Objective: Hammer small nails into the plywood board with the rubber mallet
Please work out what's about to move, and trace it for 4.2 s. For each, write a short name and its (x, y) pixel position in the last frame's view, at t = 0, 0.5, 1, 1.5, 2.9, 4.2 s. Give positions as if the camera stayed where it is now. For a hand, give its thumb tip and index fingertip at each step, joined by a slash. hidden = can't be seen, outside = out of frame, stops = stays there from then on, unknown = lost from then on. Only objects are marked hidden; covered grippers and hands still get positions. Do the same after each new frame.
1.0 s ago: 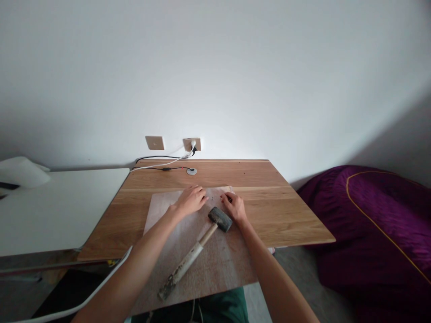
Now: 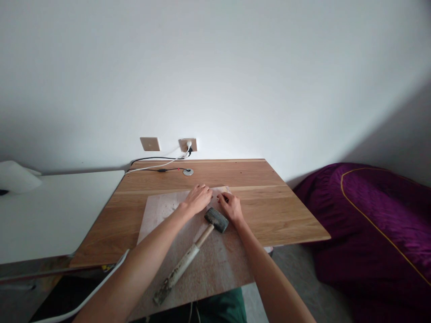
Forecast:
rubber mallet: (204, 235) (204, 235) (205, 236) (212, 243) (208, 246) (198, 236)
pile of small nails: hidden (202, 200) (191, 205) (191, 207) (187, 212) (131, 200)
left hand: (210, 194)/(210, 196) (200, 201)/(196, 202) (177, 215)/(179, 205) (167, 220)/(174, 214) (172, 222)/(178, 216) (134, 279)/(135, 265)
right hand: (219, 194)/(217, 201) (219, 194)/(217, 201) (208, 217)/(208, 209) (217, 218)/(215, 212) (210, 220)/(205, 211) (208, 236)/(197, 232)

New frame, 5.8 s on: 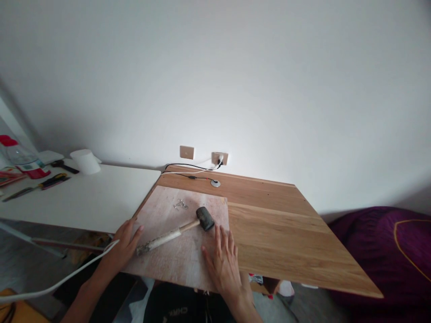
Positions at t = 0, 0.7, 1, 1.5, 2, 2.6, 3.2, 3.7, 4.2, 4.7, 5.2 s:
plywood board: (183, 231) (170, 222) (169, 222) (168, 222) (168, 222) (169, 221) (170, 222) (180, 226) (191, 228) (205, 234) (215, 245)
right hand: (206, 248)/(216, 225) (201, 235)/(206, 220) (196, 235)/(202, 220) (212, 236)/(210, 227) (209, 242)/(203, 234) (208, 244)/(203, 234) (211, 244)/(204, 233) (223, 245)/(214, 238) (236, 243)/(230, 239) (252, 247)/(246, 243) (268, 258)/(262, 255)

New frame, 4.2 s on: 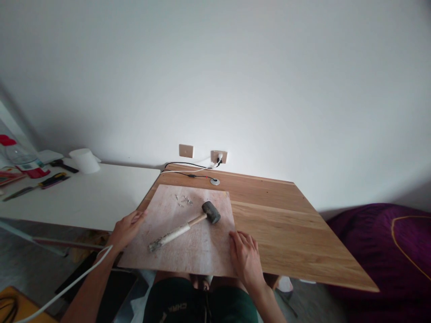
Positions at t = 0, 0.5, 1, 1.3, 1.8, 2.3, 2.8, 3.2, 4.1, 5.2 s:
rubber mallet: (196, 222) (196, 222) (196, 222) (196, 222) (196, 222) (196, 222) (240, 247) (250, 244) (273, 244) (277, 227)
plywood board: (189, 225) (203, 231) (212, 242) (216, 248) (219, 256) (219, 259) (218, 251) stops
small nail: hidden hidden hidden hidden hidden hidden hidden hidden (201, 220) (249, 218)
left hand: (146, 212)/(145, 218) (160, 219)/(157, 226) (165, 228)/(163, 238) (167, 233)/(166, 244) (168, 240)/(167, 248) (168, 243)/(168, 243) (193, 226)/(197, 223) (196, 219)/(201, 222) (197, 219)/(202, 222) (246, 221)/(250, 221)
right hand: (234, 240)/(227, 236) (249, 244)/(244, 240) (265, 254)/(260, 251) (271, 265)/(267, 261) (277, 277)/(273, 272) (278, 275)/(275, 273) (228, 263)/(223, 250) (229, 257)/(229, 271) (261, 268)/(260, 264) (259, 260)/(256, 267)

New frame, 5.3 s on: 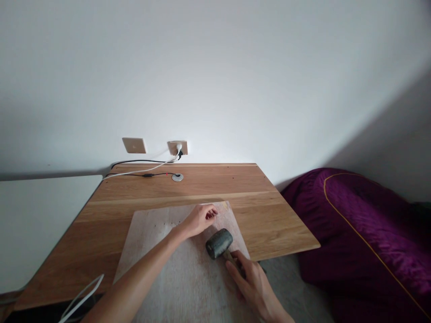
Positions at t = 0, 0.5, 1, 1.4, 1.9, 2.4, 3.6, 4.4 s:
rubber mallet: (231, 260) (231, 261) (231, 261) (231, 261) (231, 260) (231, 260) (249, 248) (239, 235)
right hand: (227, 261)/(226, 266) (227, 261)/(226, 267) (227, 262)/(226, 268) (227, 261)/(226, 266) (227, 261)/(226, 266) (227, 261)/(226, 266) (247, 237)/(239, 238) (233, 227)/(233, 231)

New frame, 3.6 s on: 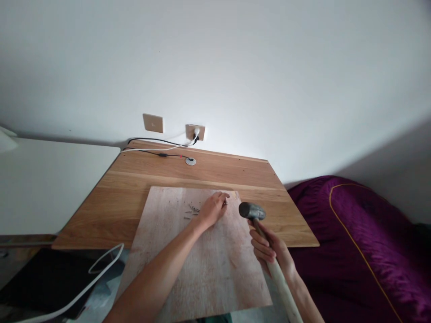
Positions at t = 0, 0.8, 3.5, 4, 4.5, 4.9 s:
rubber mallet: (261, 232) (248, 221) hidden (245, 221) (246, 221) (247, 213)
right hand: (257, 223)/(248, 224) (242, 214)/(240, 218) unknown

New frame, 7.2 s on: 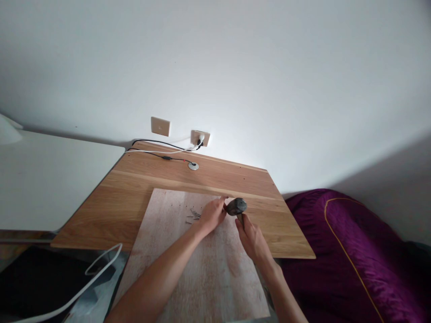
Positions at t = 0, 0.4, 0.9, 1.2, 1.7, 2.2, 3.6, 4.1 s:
rubber mallet: (242, 226) (242, 227) (242, 227) (242, 227) (243, 225) (243, 226) (242, 237) (242, 233)
right hand: (239, 220)/(235, 218) (237, 221)/(233, 217) (238, 220)/(235, 218) (238, 221)/(235, 218) (239, 220)/(236, 218) (238, 221)/(236, 217) (236, 226)/(235, 228) (236, 225)/(234, 224)

